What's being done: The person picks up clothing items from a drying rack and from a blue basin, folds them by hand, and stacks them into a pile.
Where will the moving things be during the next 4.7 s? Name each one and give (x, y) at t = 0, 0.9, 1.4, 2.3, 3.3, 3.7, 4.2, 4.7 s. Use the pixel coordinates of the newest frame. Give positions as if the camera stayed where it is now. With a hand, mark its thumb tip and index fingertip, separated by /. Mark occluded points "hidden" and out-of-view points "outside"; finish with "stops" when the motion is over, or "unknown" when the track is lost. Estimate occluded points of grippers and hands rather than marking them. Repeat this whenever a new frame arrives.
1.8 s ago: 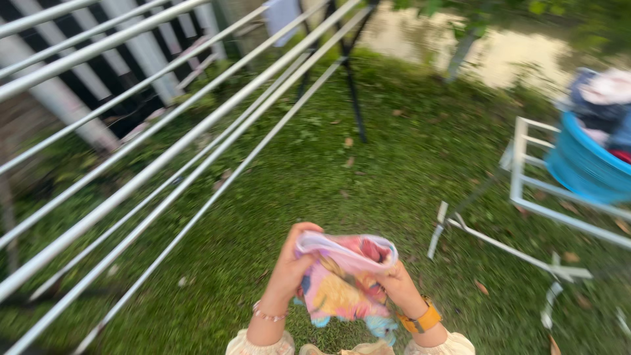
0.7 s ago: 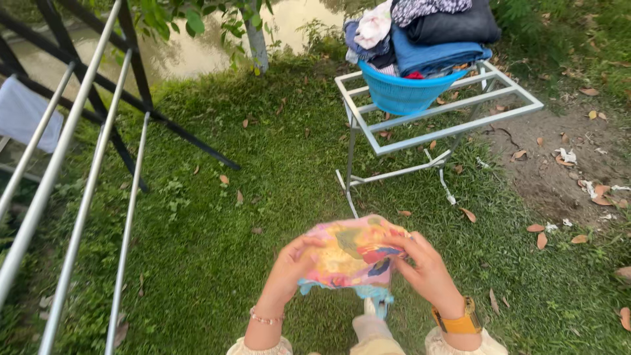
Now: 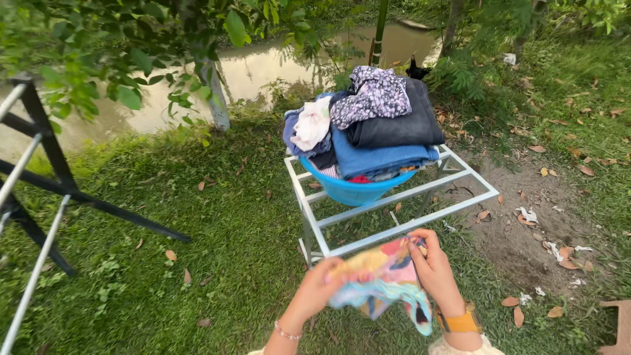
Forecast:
pink multicolored underwear with blue trim: (383, 279) (361, 96) (361, 108) hidden hidden hidden hidden hidden
left hand: (346, 278)/(344, 265) (386, 114)/(377, 83) (379, 135)/(361, 100) (249, 306)/(210, 297) unknown
right hand: (410, 245)/(413, 235) (394, 84)/(402, 80) (386, 100)/(400, 89) (233, 308)/(217, 294) unknown

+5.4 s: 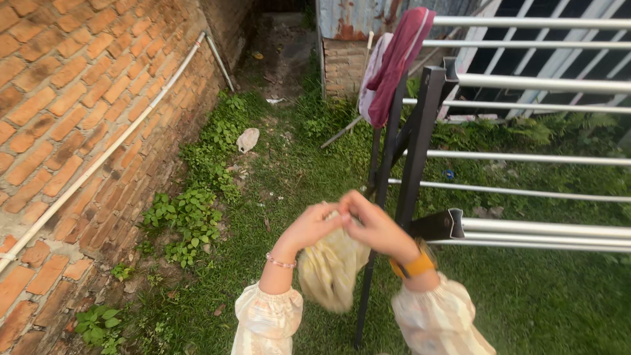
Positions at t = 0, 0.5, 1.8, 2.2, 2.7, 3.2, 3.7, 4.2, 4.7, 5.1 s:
yellow checked underwear with navy waistband: (331, 266) (376, 340) outside outside outside outside outside outside hidden hidden
left hand: (347, 216)/(349, 213) (344, 305)/(337, 305) (484, 333)/(491, 324) (565, 326)/(550, 313) outside outside outside outside unknown
right hand: (342, 226)/(341, 214) (386, 342)/(391, 346) outside outside outside outside outside outside outside unknown

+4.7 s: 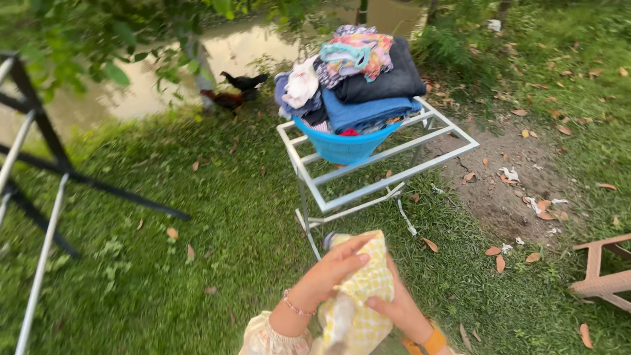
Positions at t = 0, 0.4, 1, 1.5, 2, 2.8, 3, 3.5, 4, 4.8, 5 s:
yellow checked underwear with navy waistband: (360, 291) (370, 222) (365, 35) (370, 26) (370, 26) hidden hidden hidden hidden hidden hidden
left hand: (367, 257)/(379, 239) (330, 193)/(331, 181) (357, 94)/(343, 71) (366, 87)/(348, 63) (314, 192)/(288, 180) outside outside unknown
right hand: (369, 300)/(381, 252) (386, 217)/(382, 211) (361, 76)/(346, 49) (366, 76)/(360, 53) (317, 184)/(301, 174) outside outside outside unknown

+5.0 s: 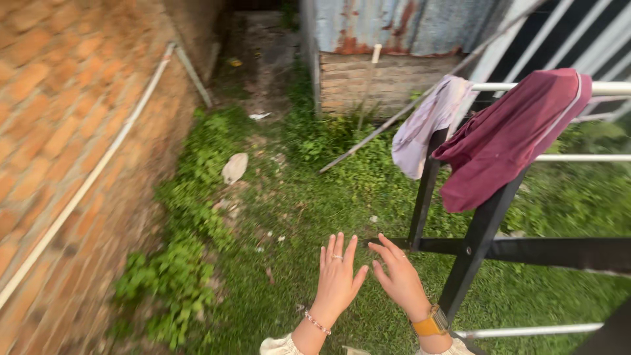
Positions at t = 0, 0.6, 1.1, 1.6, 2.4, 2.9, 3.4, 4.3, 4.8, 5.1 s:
lavender underwear: (427, 125) (427, 125) (437, 145) (405, 112) (350, 136) (338, 146) (369, 148) (351, 149) (349, 164) (338, 213)
left hand: (365, 266)/(352, 235) (353, 212)/(357, 186) (368, 178)/(378, 155) (378, 152)/(390, 134) (366, 120)/(386, 105) (355, 122)/(371, 122) (362, 117)/(363, 116) (354, 134)/(369, 133) (369, 140)/(387, 142) (376, 182)/(374, 205)
right hand: (374, 263)/(371, 244) (433, 163)/(447, 157) (479, 141)/(480, 146) (442, 88)/(445, 90) (371, 140)/(392, 140) (361, 138)/(366, 146) (387, 163)/(392, 177) (374, 143)/(369, 144) (343, 172)/(375, 178) (327, 217)/(348, 224)

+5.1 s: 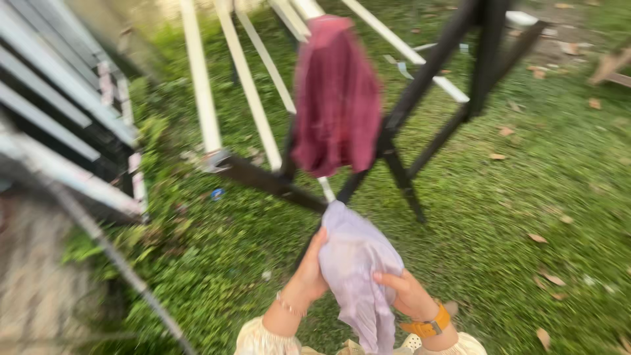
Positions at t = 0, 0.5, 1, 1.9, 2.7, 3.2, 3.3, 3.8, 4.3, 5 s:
lavender underwear: (360, 271) (570, 221) outside outside outside outside outside outside outside outside
left hand: (325, 231)/(348, 228) (475, 232)/(486, 229) (553, 183)/(543, 190) (562, 104)/(556, 97) (537, 14)/(528, 10) outside outside outside outside outside
right hand: (377, 279)/(364, 257) (525, 252)/(517, 236) (621, 201)/(597, 188) (594, 100)/(580, 102) (557, 23)/(547, 25) outside outside outside outside outside

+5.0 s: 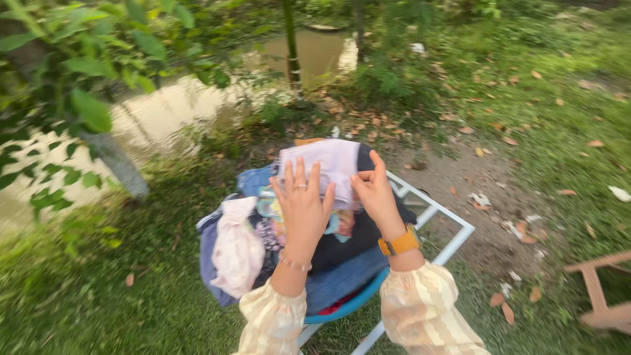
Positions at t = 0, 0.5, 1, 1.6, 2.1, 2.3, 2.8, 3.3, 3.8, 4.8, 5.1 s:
left hand: (333, 186)/(318, 165) (494, 354)/(503, 315) unknown
right hand: (355, 179)/(375, 153) (506, 345)/(577, 327) unknown

